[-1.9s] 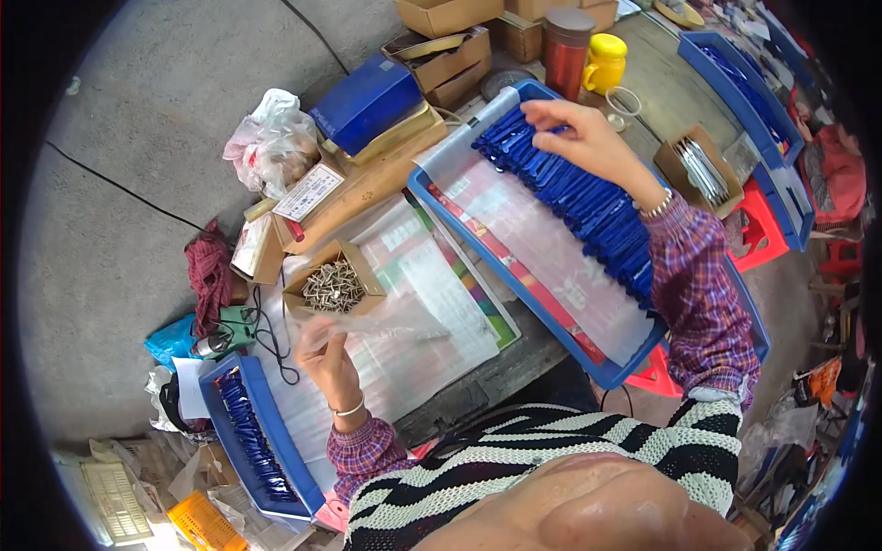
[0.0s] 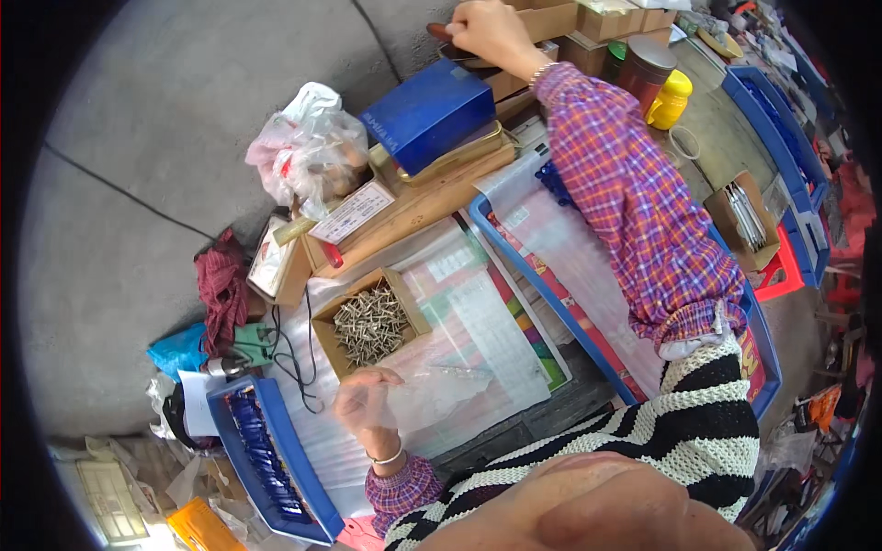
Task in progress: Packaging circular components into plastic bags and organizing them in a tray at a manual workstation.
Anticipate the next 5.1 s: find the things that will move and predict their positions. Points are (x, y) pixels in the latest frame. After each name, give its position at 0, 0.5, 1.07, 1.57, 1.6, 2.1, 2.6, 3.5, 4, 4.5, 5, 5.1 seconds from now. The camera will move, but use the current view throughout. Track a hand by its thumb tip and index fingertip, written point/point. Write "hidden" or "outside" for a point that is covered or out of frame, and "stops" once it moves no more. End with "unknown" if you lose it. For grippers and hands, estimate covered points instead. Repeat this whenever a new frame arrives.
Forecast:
clear plastic bag with small metal parts: (420, 393) (425, 386) (386, 445) (370, 459) (366, 456) (383, 429) (404, 423) (421, 408) (418, 400) (419, 404) (466, 339) (452, 334)
dark brown round saucer: (452, 36) (509, 84) (486, 399) (472, 382) (470, 382) (472, 390) stops
left hand: (381, 385)/(375, 378) (384, 395)/(380, 387) (347, 457)/(343, 456) (334, 470)/(328, 467) (333, 469)/(327, 466) (350, 443)/(347, 438) (368, 431)/(362, 422) (367, 433)/(343, 408) (361, 437)/(345, 430) (357, 426)/(337, 413) outside outside
right hand: (454, 25)/(466, 26) (548, 80)/(544, 71) (519, 405)/(515, 404) (503, 415)/(495, 412) (503, 416)/(494, 412) (485, 462)/(456, 420) (486, 441)/(473, 422) (491, 411)/(484, 407) (489, 406)/(485, 400) (503, 396)/(496, 388) (512, 342)/(503, 338) (508, 329)/(500, 326)

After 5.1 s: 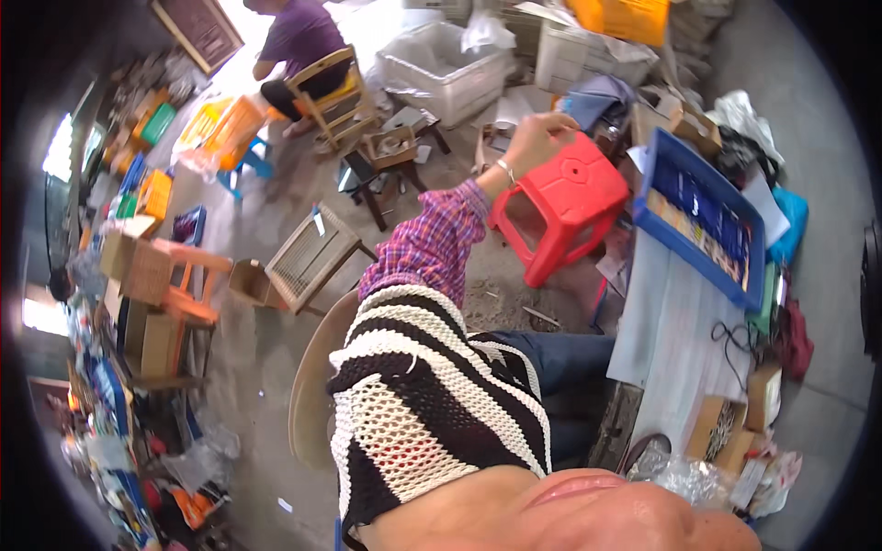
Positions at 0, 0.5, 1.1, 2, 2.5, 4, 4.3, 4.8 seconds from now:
blue and white pens: (318, 220) (318, 220) (318, 220) (316, 221) (315, 218) outside outside outside
left hand: (568, 139)/(574, 130) (401, 156)/(400, 153) (387, 237)/(388, 233) (316, 236)/(315, 240) (320, 227)/(318, 227) (516, 517)/(512, 527) (510, 476)/(510, 484) (503, 481)/(505, 487)
right hand: (655, 501)/(653, 492) (664, 495)/(663, 488) (667, 509)/(665, 502) (688, 541)/(684, 538) (675, 539)/(673, 535) outside outside outside

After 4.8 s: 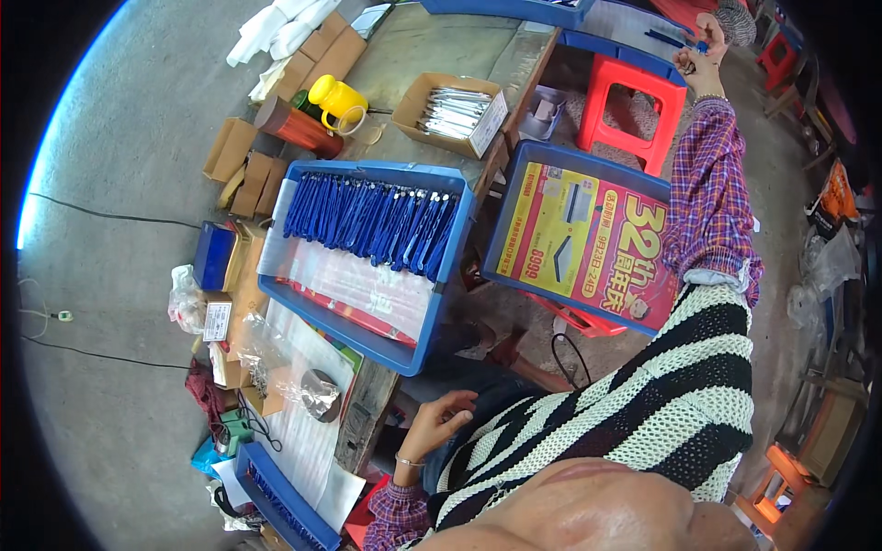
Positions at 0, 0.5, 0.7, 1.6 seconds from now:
left hand: (470, 414)/(473, 395) (474, 417)/(476, 398) (484, 411)/(486, 391) (450, 443)/(451, 424)
right hand: (685, 50)/(682, 51) (685, 45)/(679, 38) (721, 53)/(672, 38) (758, 380)/(656, 437)

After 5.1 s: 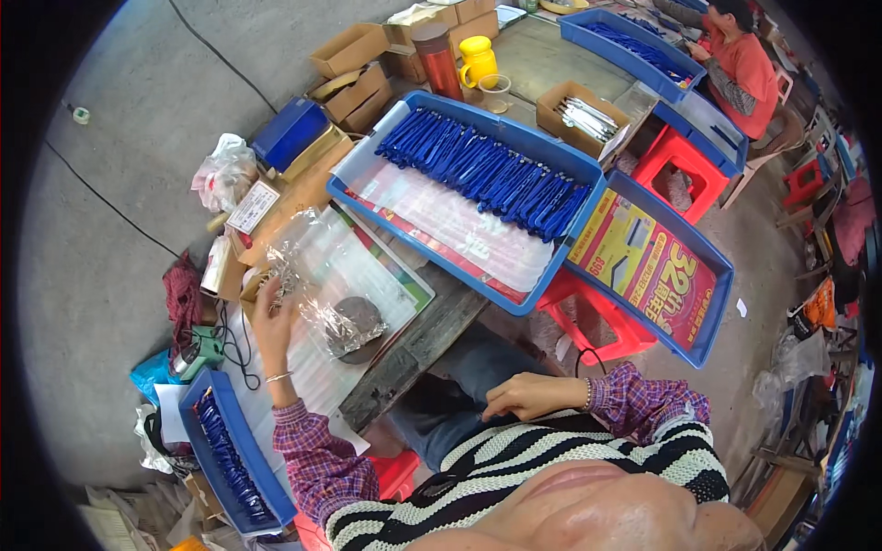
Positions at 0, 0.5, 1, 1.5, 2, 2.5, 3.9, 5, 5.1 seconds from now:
clear plastic bag with small metal parts: (317, 282) (320, 276) (257, 275) (424, 319) (436, 318) (429, 334) (507, 353) (512, 385) (511, 392)
left hand: (285, 298)/(276, 280) (290, 280)/(271, 257) (246, 328)/(216, 313) (381, 358)/(366, 342) (389, 352)/(361, 308) (377, 345)/(340, 296) (444, 392)/(438, 389) (480, 391)/(455, 398) (492, 396)/(473, 397)
right hand: (510, 411)/(488, 419) (503, 410)/(484, 413) (490, 410)/(464, 394) (490, 395)/(467, 352) (491, 379)/(475, 377) (493, 382)/(480, 382) (548, 368)/(535, 357) (516, 323)/(504, 320) (495, 327)/(487, 327)

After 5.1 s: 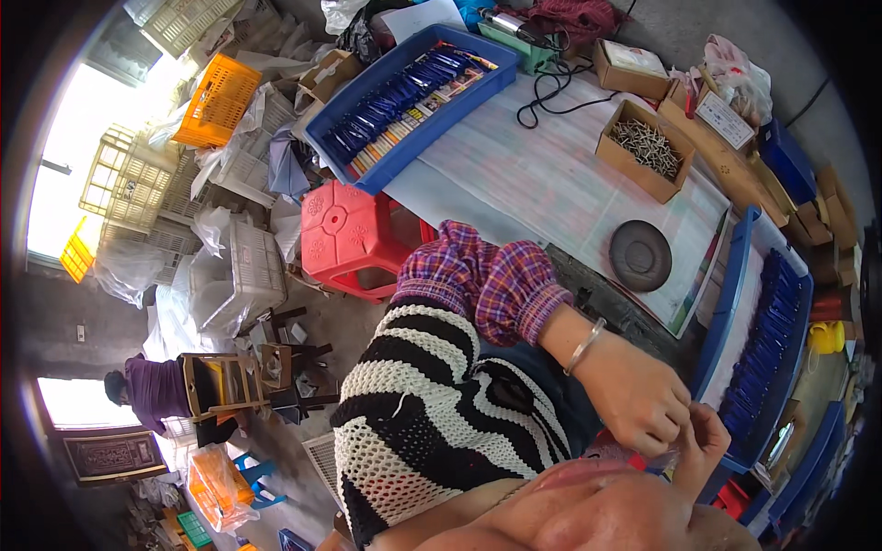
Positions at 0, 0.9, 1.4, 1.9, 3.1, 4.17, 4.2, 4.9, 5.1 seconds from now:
clear plastic bag with small metal parts: (634, 452) (675, 433) (764, 380) (744, 317) (692, 262) (708, 272) (709, 272) (702, 289) (699, 290)
left hand: (645, 447)/(647, 433) (684, 400)/(705, 407) (777, 356)/(783, 373) (785, 283)/(798, 280) (677, 201)/(691, 198) (726, 244)/(745, 238) (728, 245)/(747, 239) (657, 202)/(664, 202) (654, 209)/(660, 208)
right hand: (679, 420)/(680, 414) (705, 409)/(708, 388) (632, 399)/(667, 359) (647, 339)/(645, 297) (696, 322)/(698, 301) (685, 315)/(688, 297) (678, 315)/(680, 297) (700, 357)/(704, 346) (700, 359)/(704, 348)

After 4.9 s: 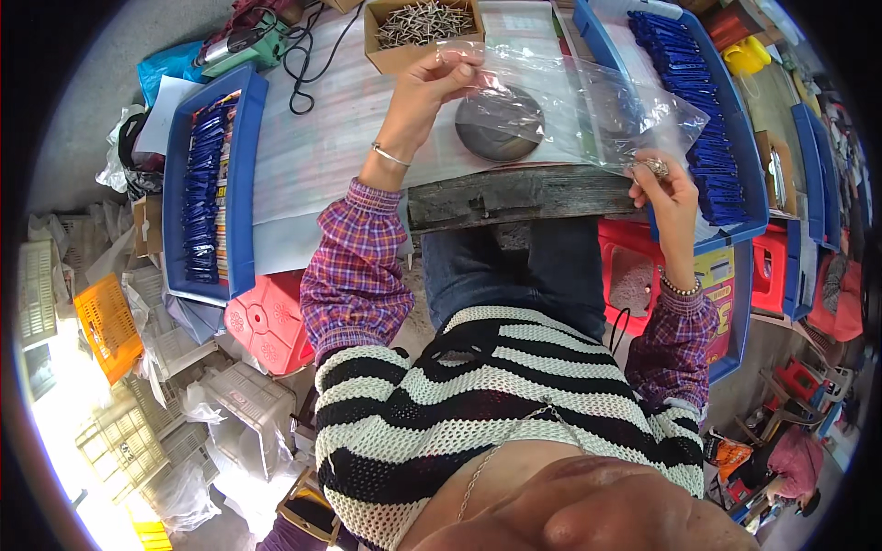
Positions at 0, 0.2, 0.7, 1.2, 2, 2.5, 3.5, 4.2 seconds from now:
clear plastic bag with small metal parts: (586, 107) (584, 109) (584, 114) (586, 112) (595, 115) (596, 116) (608, 117) (608, 108)
left hand: (468, 68)/(476, 61) (472, 75)/(479, 68) (473, 79)/(484, 77) (475, 83)/(484, 77) (484, 86)/(492, 86) (483, 85)/(490, 84) (490, 83)/(498, 81) (489, 83)/(498, 81)
right hand: (640, 169)/(635, 155) (641, 170)/(637, 156) (640, 171)/(636, 158) (646, 175)/(641, 159) (659, 177)/(656, 161) (658, 176)/(653, 162) (670, 178)/(665, 168) (670, 169)/(666, 163)

